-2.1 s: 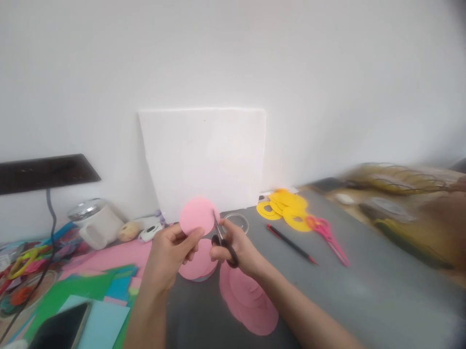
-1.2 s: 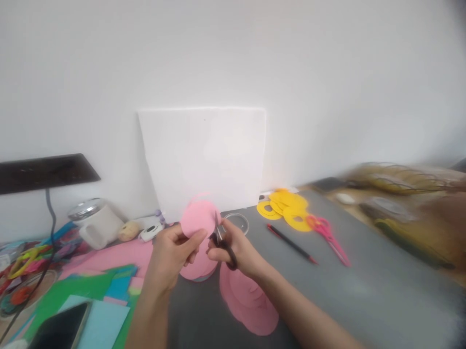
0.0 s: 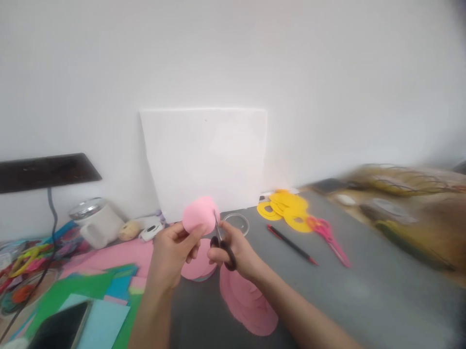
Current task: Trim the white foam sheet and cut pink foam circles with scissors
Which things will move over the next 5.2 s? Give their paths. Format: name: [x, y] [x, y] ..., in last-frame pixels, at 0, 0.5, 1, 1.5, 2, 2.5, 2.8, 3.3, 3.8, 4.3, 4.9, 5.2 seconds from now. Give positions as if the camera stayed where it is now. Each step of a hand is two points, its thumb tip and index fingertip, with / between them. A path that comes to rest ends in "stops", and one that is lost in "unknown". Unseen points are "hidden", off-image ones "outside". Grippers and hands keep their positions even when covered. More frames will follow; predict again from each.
pink foam circle: [200, 216] [200, 217] [199, 218] [199, 218] [197, 217] [201, 219] [201, 218] [200, 218] [199, 218] [199, 216] [196, 217] [185, 216]
left hand: [205, 226]/[199, 237] [205, 230]/[197, 243] [202, 227]/[194, 242] [201, 227]/[194, 241] [197, 225]/[192, 237] [209, 230]/[200, 245] [207, 229]/[200, 245] [204, 228]/[197, 243] [203, 227]/[194, 245] [200, 226]/[192, 243] [199, 225]/[194, 239] [187, 223]/[183, 240]
right hand: [203, 258]/[208, 231] [206, 257]/[210, 229] [206, 254]/[211, 229] [208, 251]/[211, 229] [206, 251]/[211, 228] [206, 254]/[209, 228] [206, 251]/[211, 227] [208, 249]/[212, 228] [206, 251]/[211, 228] [207, 250]/[211, 228] [203, 263]/[206, 237] [208, 276]/[207, 247]

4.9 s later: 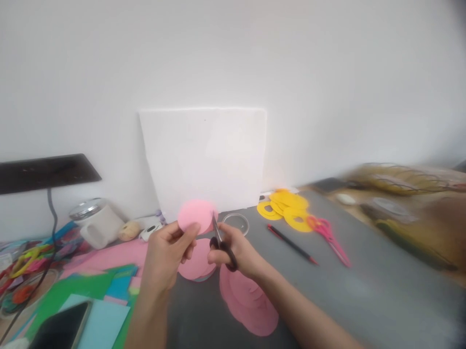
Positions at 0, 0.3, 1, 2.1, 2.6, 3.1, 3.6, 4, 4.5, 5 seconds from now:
pink foam circle: [195, 217] [185, 216] [195, 222] [189, 214] [198, 219] [201, 221] [199, 220] stops
left hand: [199, 225]/[194, 239] [186, 223]/[182, 240] [192, 230]/[183, 249] [190, 223]/[190, 233] [202, 226]/[199, 237] [205, 229]/[202, 238] [202, 227]/[198, 241] [200, 224]/[197, 242] [202, 222]/[200, 241] [208, 227]/[200, 252]
right hand: [202, 264]/[205, 237] [208, 277]/[207, 247] [210, 263]/[213, 245] [208, 274]/[207, 249] [211, 268]/[211, 237] [210, 261]/[216, 237] [208, 263]/[211, 239] [207, 264]/[213, 242] [205, 265]/[213, 243] [207, 269]/[210, 241]

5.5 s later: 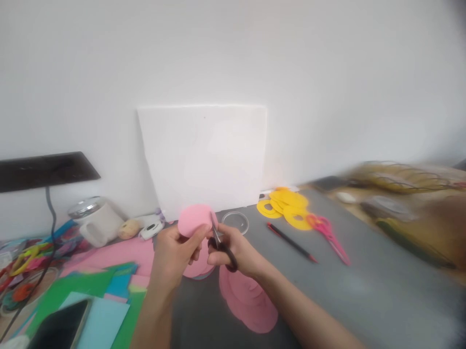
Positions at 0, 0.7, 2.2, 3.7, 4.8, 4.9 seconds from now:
pink foam circle: [195, 221] [198, 218] [201, 218] stops
right hand: [203, 268]/[212, 244] [206, 265]/[213, 235] [205, 261]/[212, 233] [207, 258]/[211, 232] stops

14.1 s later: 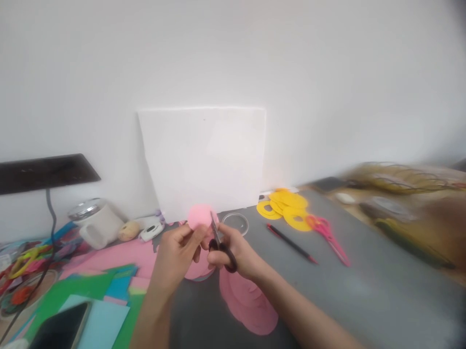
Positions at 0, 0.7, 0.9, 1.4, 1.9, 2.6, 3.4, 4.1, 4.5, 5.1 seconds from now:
left hand: [206, 225]/[204, 248] [209, 230]/[203, 253] [207, 228]/[202, 250] [200, 226]/[197, 249] [208, 227]/[204, 251] [207, 227]/[203, 251] [206, 229]/[202, 246] [210, 234]/[203, 252] [205, 230]/[199, 251] [196, 225]/[194, 241]
right hand: [204, 261]/[208, 240] [205, 266]/[211, 236] [204, 263]/[210, 237] [204, 262]/[207, 237] [203, 267]/[209, 240] [204, 268]/[209, 248] stops

